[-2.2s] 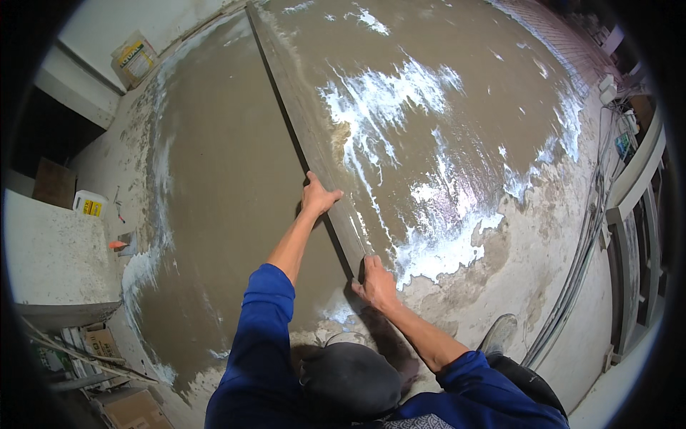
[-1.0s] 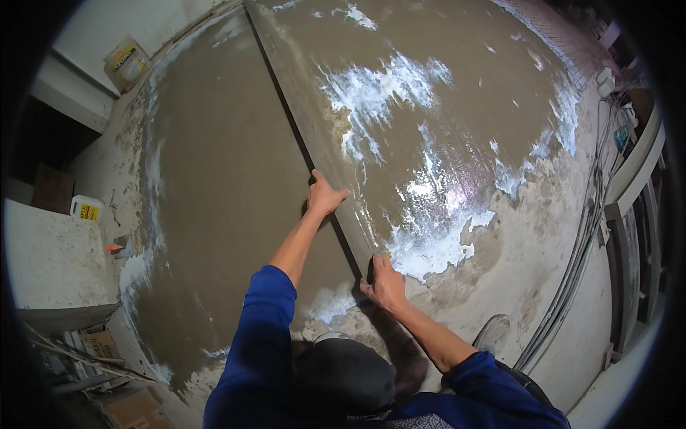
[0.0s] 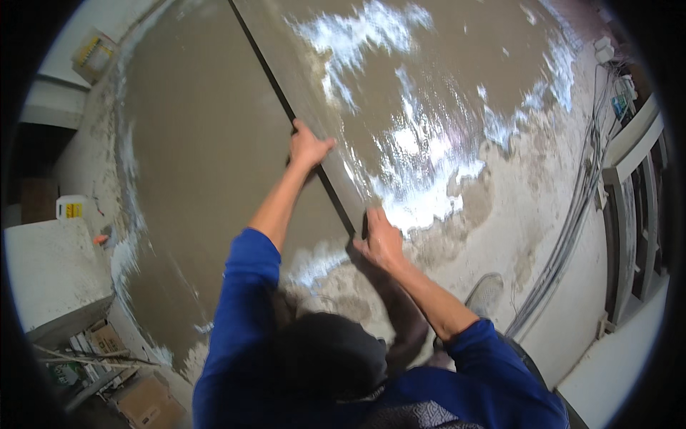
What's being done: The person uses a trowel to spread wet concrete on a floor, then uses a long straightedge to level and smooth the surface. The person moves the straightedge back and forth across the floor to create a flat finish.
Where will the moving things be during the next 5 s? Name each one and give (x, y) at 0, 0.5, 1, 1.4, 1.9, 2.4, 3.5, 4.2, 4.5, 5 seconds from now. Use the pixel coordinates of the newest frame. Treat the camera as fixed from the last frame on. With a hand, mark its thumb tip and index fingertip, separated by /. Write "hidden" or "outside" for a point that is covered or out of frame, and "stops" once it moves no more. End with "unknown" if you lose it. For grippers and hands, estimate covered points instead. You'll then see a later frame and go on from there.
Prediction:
long metal straightedge: (295, 105) (289, 84) (294, 84) (311, 100) (304, 80) (309, 75) (315, 75) (332, 88) (333, 86) (330, 64)
left hand: (333, 143)/(290, 121) (334, 128)/(292, 108) (340, 130)/(298, 111) (346, 130)/(303, 111) (353, 128)/(309, 109) (352, 119)/(309, 99) (359, 124)/(315, 102) (365, 121)/(320, 99) (370, 127)/(326, 102) (369, 108)/(326, 87)
right hand: (356, 241)/(369, 215) (357, 223)/(371, 201) (363, 229)/(376, 204) (371, 231)/(383, 207) (374, 224)/(388, 202) (375, 214)/(388, 192) (380, 220)/(393, 198) (387, 219)/(400, 199) (391, 225)/(405, 202) (389, 202)/(404, 180)

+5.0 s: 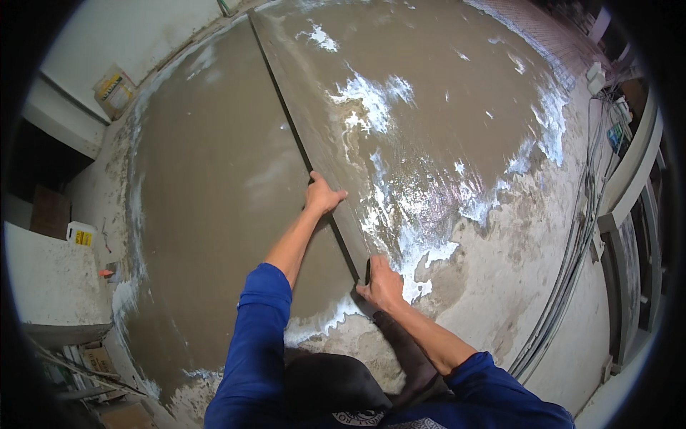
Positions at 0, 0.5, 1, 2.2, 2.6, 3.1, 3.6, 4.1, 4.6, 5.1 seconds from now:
long metal straightedge: (308, 152) (310, 146) (314, 144) (336, 161) (341, 142) (345, 137) (356, 117) (349, 105) (328, 105) (325, 106)
left hand: (345, 194)/(307, 171) (350, 191)/(312, 169) (351, 188)/(314, 165) (373, 200)/(334, 176) (377, 179)/(338, 156) (383, 178)/(345, 156) (359, 318)/(352, 303) (440, 258)/(436, 245) (399, 236)/(400, 225) (356, 245)/(357, 237)
right hand: (359, 286)/(373, 266) (360, 282)/(375, 263) (364, 278)/(378, 259) (387, 293)/(401, 273) (393, 271)/(406, 249) (402, 267)/(416, 243) (398, 239)/(415, 210) (389, 267)/(406, 246) (398, 268)/(416, 249) (394, 260)/(413, 243)

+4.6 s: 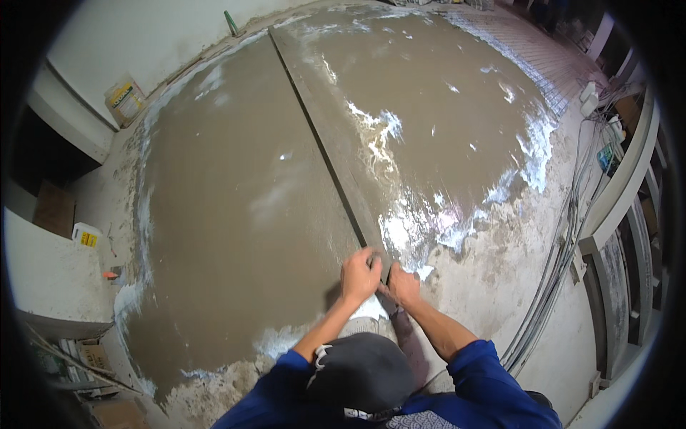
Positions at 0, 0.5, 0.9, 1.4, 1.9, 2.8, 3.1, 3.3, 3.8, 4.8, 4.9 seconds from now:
long metal straightedge: (323, 144) (320, 141) (344, 102) (367, 72) (381, 41) (376, 49) (374, 54) (374, 53) (312, 146) (321, 158) (319, 158)
left hand: (377, 260)/(378, 250) (341, 266)/(343, 259) (327, 263)/(326, 254) (325, 277)/(324, 269) (332, 279)/(331, 270) (336, 263)/(336, 253) (335, 266)/(335, 255) (337, 267)/(336, 258) (324, 145)/(298, 148) (345, 183)/(317, 177) (345, 186)/(315, 178)
right hand: (380, 287)/(397, 271) (375, 280)/(394, 266) (430, 215)/(441, 211) (479, 128)/(474, 148) (510, 109)/(517, 95) (489, 113)/(499, 112) (485, 113)/(500, 125) (491, 129)/(503, 114) (357, 272)/(375, 252) (379, 306)/(393, 289) (380, 304)/(393, 288)

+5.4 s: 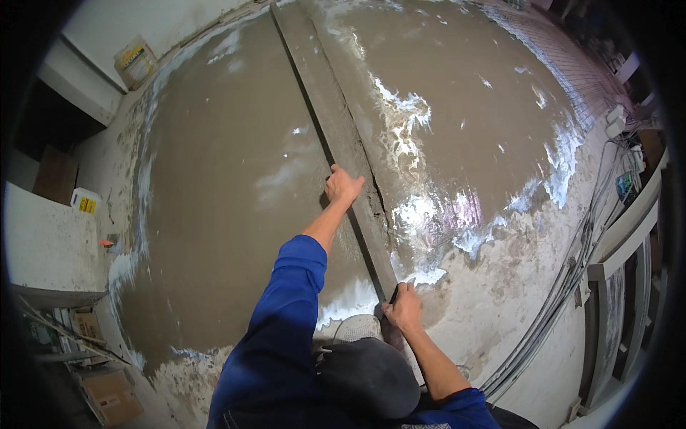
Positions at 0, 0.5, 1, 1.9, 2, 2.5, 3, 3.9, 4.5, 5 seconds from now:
long metal straightedge: (331, 148) (324, 147) (299, 146) (248, 164) (247, 165) (252, 182) (269, 206) (287, 229) (257, 195) (274, 215)
left hand: (360, 179)/(332, 169) (355, 177)/(322, 166) (330, 173)/(298, 164) (285, 179)/(256, 179) (284, 180)/(256, 181) (294, 197)/(266, 200) (317, 220)/(285, 222) (261, 228)/(272, 201) (282, 203)/(288, 199) (306, 231)/(311, 225)
right hand: (385, 305)/(400, 291) (380, 304)/(394, 290) (369, 295)/(382, 280) (352, 283)/(360, 264) (351, 284)/(359, 265) (375, 297)/(380, 278) (402, 316)/(407, 297) (403, 324)/(408, 302) (409, 319)/(412, 302) (440, 333)/(443, 318)

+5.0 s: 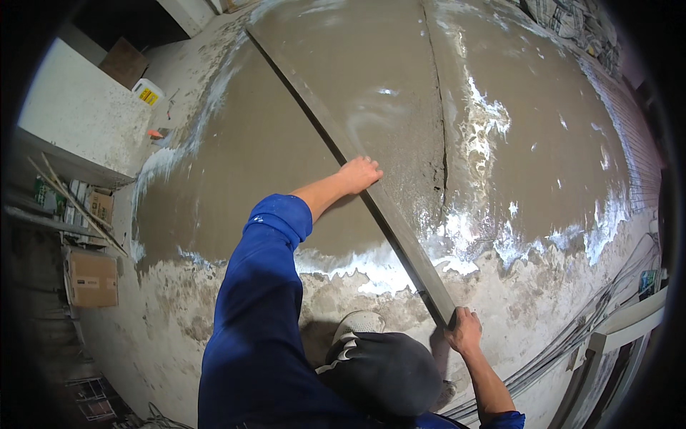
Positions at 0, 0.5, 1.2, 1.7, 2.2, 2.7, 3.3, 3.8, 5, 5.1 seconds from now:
long metal straightedge: (343, 152) (344, 178) (339, 180) (339, 193) (331, 204) (319, 225) (318, 205) (326, 177) (345, 210) (342, 212)
left hand: (366, 180)/(372, 177) (388, 231)/(397, 227) (360, 208)/(373, 202) (372, 234)/(379, 230) (374, 261)/(380, 256) (363, 273)/(365, 270) (349, 238)/(359, 233) (335, 195)/(349, 186) (384, 239)/(345, 233) (382, 243)/(345, 237)
right hand: (448, 330)/(457, 316) (467, 366)/(477, 351) (460, 357)/(470, 343) (465, 380)/(478, 366) (479, 385)/(487, 375) (480, 383)/(483, 373) (466, 367)/(474, 353) (447, 347)/(456, 330) (458, 376)/(472, 364) (457, 378)/(470, 366)

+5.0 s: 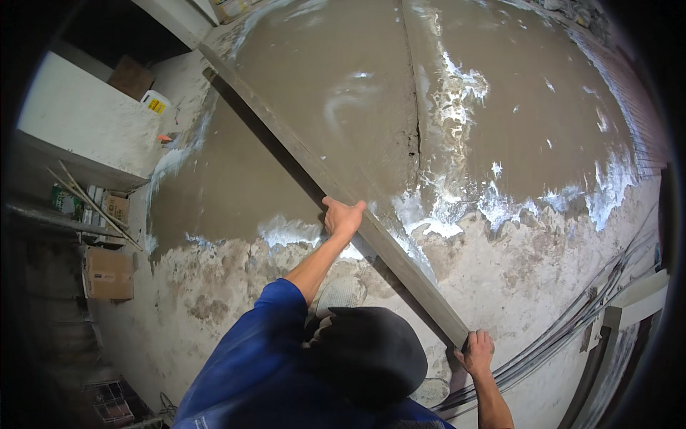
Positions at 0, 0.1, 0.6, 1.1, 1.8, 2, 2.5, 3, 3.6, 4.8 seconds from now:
long metal straightedge: (323, 180) (320, 182) (321, 192) (315, 161) (313, 133) (313, 132) (332, 157) (321, 142) (311, 127) (313, 106)
left hand: (362, 205)/(327, 203) (360, 208)/(326, 207) (361, 216)/(328, 213) (348, 177)/(314, 174) (338, 143)/(309, 141) (340, 140)/(308, 140) (344, 185)/(306, 171) (345, 153)/(314, 155) (345, 149)/(315, 144) (340, 122)/(313, 119)
right hand: (455, 355)/(469, 340) (455, 357)/(468, 342) (453, 357)/(466, 342) (439, 327)/(451, 309) (422, 287)/(436, 272) (420, 286)/(435, 268) (419, 280)/(433, 264) (419, 284)/(432, 265) (413, 272)/(427, 258) (392, 228)/(406, 216)

